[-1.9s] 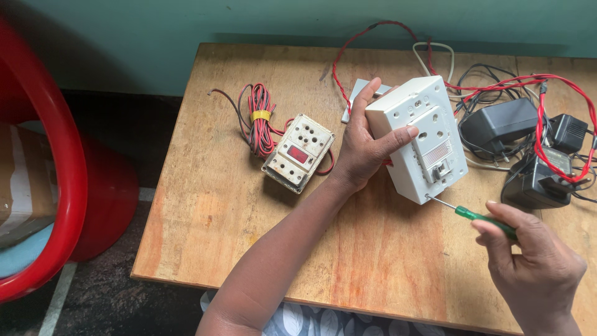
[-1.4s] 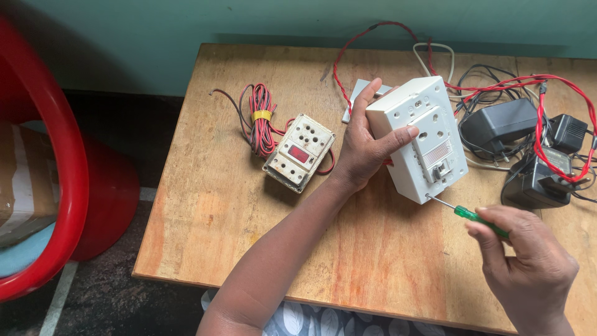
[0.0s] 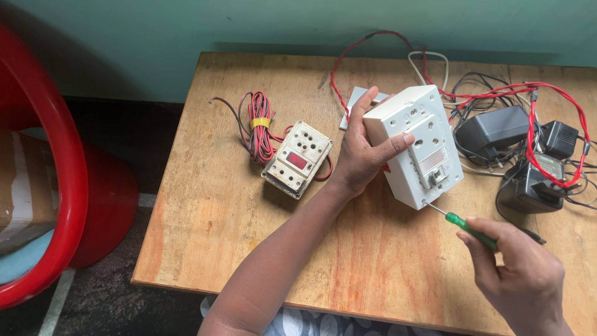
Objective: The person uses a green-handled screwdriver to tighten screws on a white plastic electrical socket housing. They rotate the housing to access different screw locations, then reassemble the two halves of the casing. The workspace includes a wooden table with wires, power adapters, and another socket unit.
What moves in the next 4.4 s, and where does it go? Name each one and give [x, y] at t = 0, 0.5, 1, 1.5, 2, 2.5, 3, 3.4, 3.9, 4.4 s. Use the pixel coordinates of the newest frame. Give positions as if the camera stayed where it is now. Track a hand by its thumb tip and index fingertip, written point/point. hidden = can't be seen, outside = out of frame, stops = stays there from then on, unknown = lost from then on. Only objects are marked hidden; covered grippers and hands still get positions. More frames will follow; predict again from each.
white plastic socket housing: [414, 146] [414, 146] [413, 147] [414, 148] [413, 149] [413, 152] [413, 156] stops
left hand: [408, 140]/[374, 89] [407, 141]/[373, 90] [407, 141]/[376, 90] [405, 142]/[373, 93] [402, 142]/[373, 96] [401, 144]/[375, 100] [400, 148]/[373, 104] stops
right hand: [459, 229]/[475, 219] [465, 229]/[477, 213] [463, 244]/[480, 217] [466, 233]/[474, 220] [465, 235]/[486, 218] [459, 246]/[472, 217] [458, 240]/[472, 226] [452, 242]/[470, 227] [454, 247]/[478, 223] [461, 253]/[469, 230]

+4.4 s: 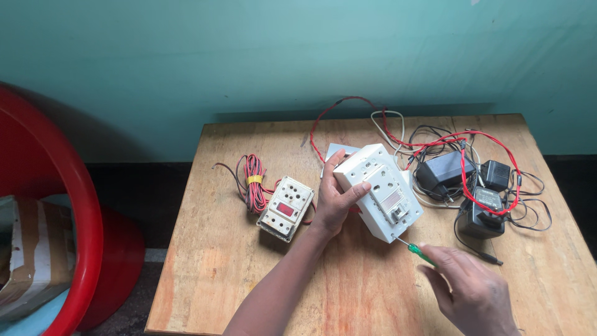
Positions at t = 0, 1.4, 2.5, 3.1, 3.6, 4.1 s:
white plastic socket housing: [379, 192] [382, 192] [378, 184] [408, 213] [400, 207] [416, 214]
green-handled screwdriver: [420, 252] [428, 250] [427, 241] [452, 249] [448, 253] [430, 267]
left hand: [366, 188]/[342, 152] [373, 191]/[348, 150] [375, 191]/[342, 148] [407, 246]/[428, 214] [405, 237]/[417, 203] [422, 255]/[418, 224]
right hand: [423, 270]/[426, 249] [424, 252]/[435, 253] [430, 246]/[436, 241] [459, 229]/[463, 208] [447, 231]/[445, 211] [429, 231]/[419, 228]

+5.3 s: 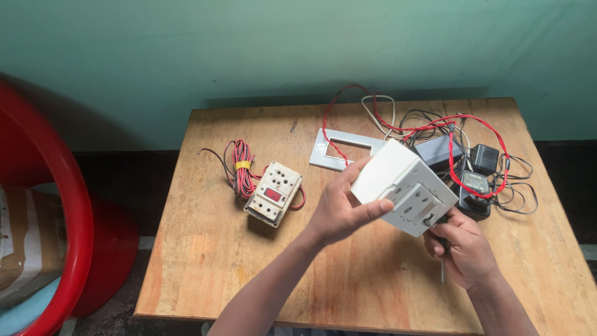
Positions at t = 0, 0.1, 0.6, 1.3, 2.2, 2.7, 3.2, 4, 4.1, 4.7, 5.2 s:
white plastic socket housing: [404, 188] [399, 193] [398, 193] [393, 192] [383, 190] [379, 191] [380, 192] [384, 189] [384, 188] [391, 190] [394, 193]
green-handled screwdriver: [443, 252] [445, 253] [454, 245] [439, 225] [375, 197] [366, 192] [371, 196] [379, 200] [377, 200] [380, 210] [373, 215]
left hand: [389, 209]/[377, 160] [381, 207]/[377, 169] [372, 189]/[370, 169] [364, 175]/[356, 162] [361, 171]/[358, 162] [361, 173]/[358, 164] [361, 173]/[357, 164] [361, 174]/[356, 165] [361, 174]/[357, 165] [366, 177]/[358, 166] [368, 179]/[359, 167]
right hand: [434, 225]/[424, 210] [432, 226]/[420, 208] [446, 213]/[439, 196] [454, 222]/[457, 202] [382, 195]/[390, 186] [365, 186]/[373, 176] [382, 197]/[379, 188] [382, 207]/[389, 187] [381, 209]/[385, 191] [386, 217]/[380, 205] [382, 228]/[371, 212]

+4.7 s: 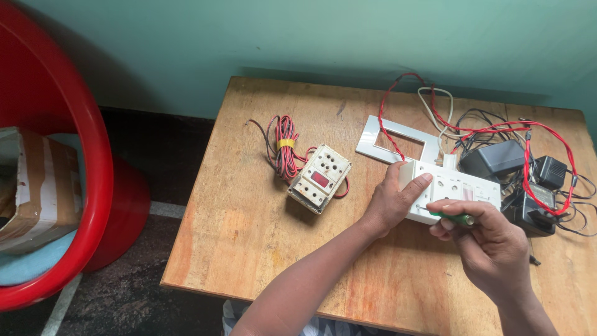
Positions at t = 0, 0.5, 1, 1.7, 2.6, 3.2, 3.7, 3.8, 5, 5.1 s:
right hand: [452, 224]/[448, 210] [451, 235]/[442, 217] [449, 223]/[456, 206] [446, 223]/[452, 206] [453, 225]/[455, 204] [461, 220]/[463, 200] [461, 219]/[465, 206] [465, 224]/[464, 205] [431, 228]/[431, 211] [441, 233]/[432, 214]

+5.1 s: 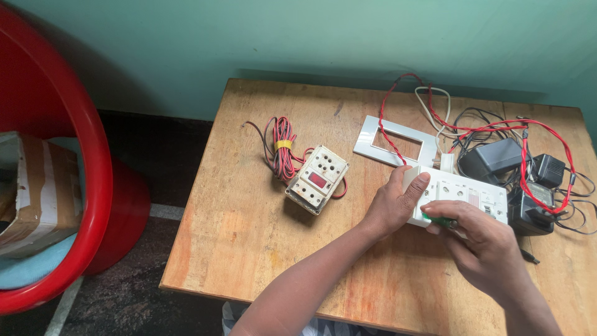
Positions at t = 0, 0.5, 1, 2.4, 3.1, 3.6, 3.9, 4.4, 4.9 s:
white plastic socket housing: [455, 201] [456, 201] [456, 201] [464, 243] [446, 230] [407, 235] [412, 235] [415, 235] [417, 241]
green-handled screwdriver: [437, 219] [438, 214] [448, 217] [526, 205] [506, 224] [489, 227] [536, 206] [516, 212] [515, 206]
left hand: [426, 177]/[409, 168] [427, 177]/[409, 168] [427, 178]/[411, 169] [433, 208]/[447, 177] [402, 173]/[416, 155] [417, 173]/[417, 161] [424, 180]/[423, 177] [425, 179]/[424, 174] [424, 176]/[419, 164]
right hand: [439, 232]/[430, 212] [440, 222]/[440, 207] [446, 223]/[447, 207] [549, 207]/[553, 200] [494, 218]/[491, 207] [482, 226]/[481, 217] [555, 215]/[551, 208] [530, 213]/[526, 200] [521, 214]/[520, 199]

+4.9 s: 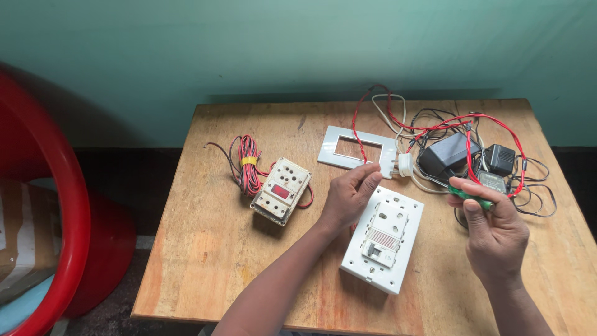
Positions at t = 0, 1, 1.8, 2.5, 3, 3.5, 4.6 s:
white plastic socket housing: [382, 239] [377, 226] [376, 225] [373, 226] stops
green-handled screwdriver: [463, 194] [446, 211] [434, 209] [426, 215] [423, 216] [430, 213] [447, 212]
left hand: [380, 176]/[378, 165] [377, 260]/[396, 197] [388, 254]/[394, 197] [390, 255]/[397, 199] [397, 250]/[393, 199] stops
right hand: [468, 201]/[466, 187] [453, 205]/[454, 189] [433, 210]/[437, 185] [429, 211]/[432, 189] [428, 227]/[435, 180] [431, 220]/[430, 193] [453, 209]/[454, 202]

